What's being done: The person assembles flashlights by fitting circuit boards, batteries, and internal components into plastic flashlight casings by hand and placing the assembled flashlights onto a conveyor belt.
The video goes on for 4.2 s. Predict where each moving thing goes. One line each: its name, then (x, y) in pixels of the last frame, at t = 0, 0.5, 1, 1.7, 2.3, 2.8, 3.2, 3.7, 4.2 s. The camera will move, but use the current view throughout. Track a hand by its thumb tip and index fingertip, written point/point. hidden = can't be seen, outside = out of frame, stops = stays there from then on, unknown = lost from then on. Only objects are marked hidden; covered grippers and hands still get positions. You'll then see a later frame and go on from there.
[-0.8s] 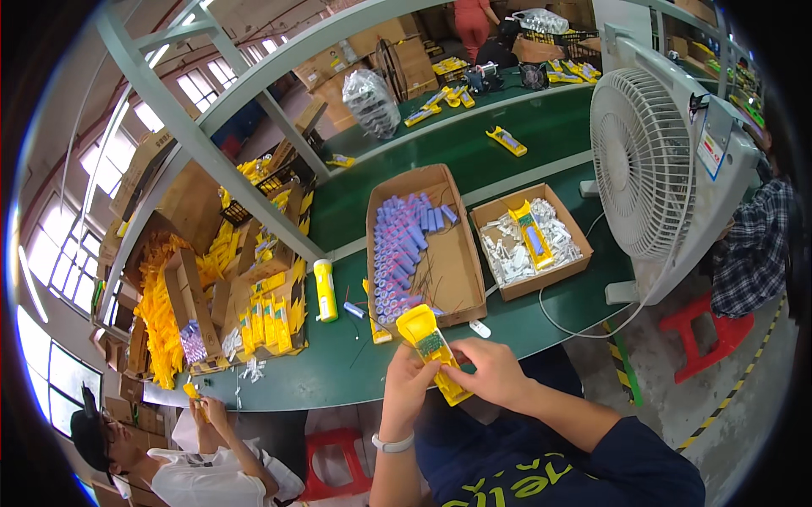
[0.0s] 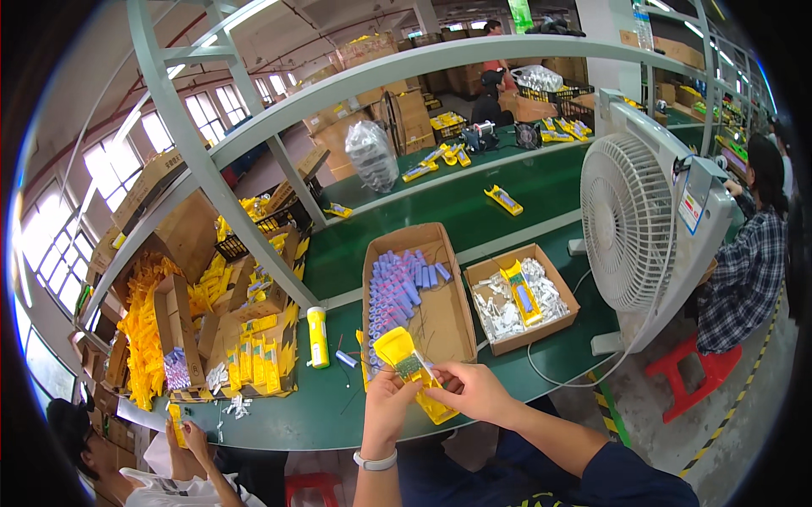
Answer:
yellow flashlight casing with green circuit board: (416, 374) (382, 290) (382, 272) (370, 268) (354, 263) (358, 266) (357, 270) (360, 271) (375, 268)
left hand: (422, 383)/(418, 359) (383, 298)/(379, 280) (381, 275)/(384, 270) (370, 274)/(370, 263) (358, 270)/(354, 263) (359, 271)/(356, 263) (367, 277)/(362, 268) (367, 275)/(360, 262) (377, 277)/(371, 263)
right hand: (428, 393)/(431, 373) (395, 311)/(404, 299) (389, 287)/(398, 282) (380, 281)/(389, 282) (385, 288)/(384, 278) (386, 286)/(386, 266) (381, 275)/(384, 268) (381, 284)/(386, 276) (390, 285)/(396, 283)

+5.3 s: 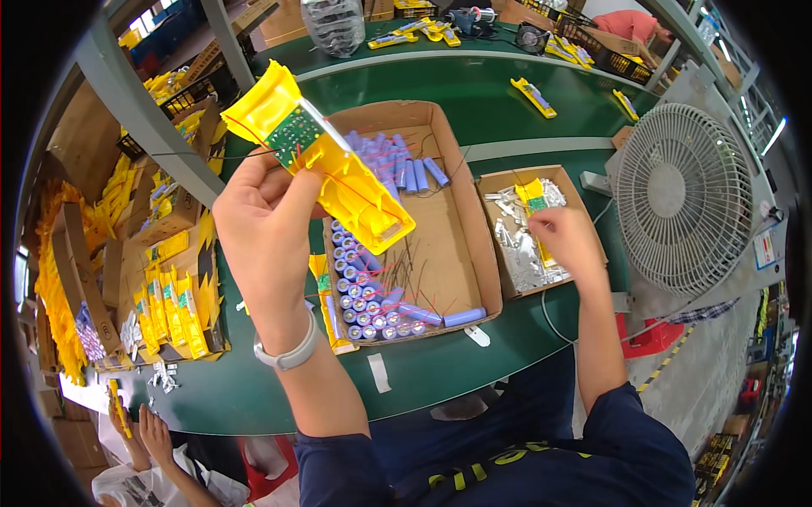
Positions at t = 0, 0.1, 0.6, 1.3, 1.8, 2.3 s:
yellow flashlight casing with green circuit board: (315, 155) (318, 159) (292, 154) (275, 156) (310, 162) (355, 161)
purple cylindrical battery with wires: hidden hidden hidden hidden (427, 209) (379, 202)
left hand: (310, 168)/(305, 146) (314, 170)/(308, 148) (287, 169)/(278, 143) (273, 177)/(265, 150) (309, 178)/(300, 154) (352, 180)/(341, 158)
right hand: (535, 227)/(534, 222) (532, 241)/(532, 236) (422, 232)/(419, 221) (401, 210)/(405, 198) (419, 232)/(439, 170) (380, 219)/(374, 176)

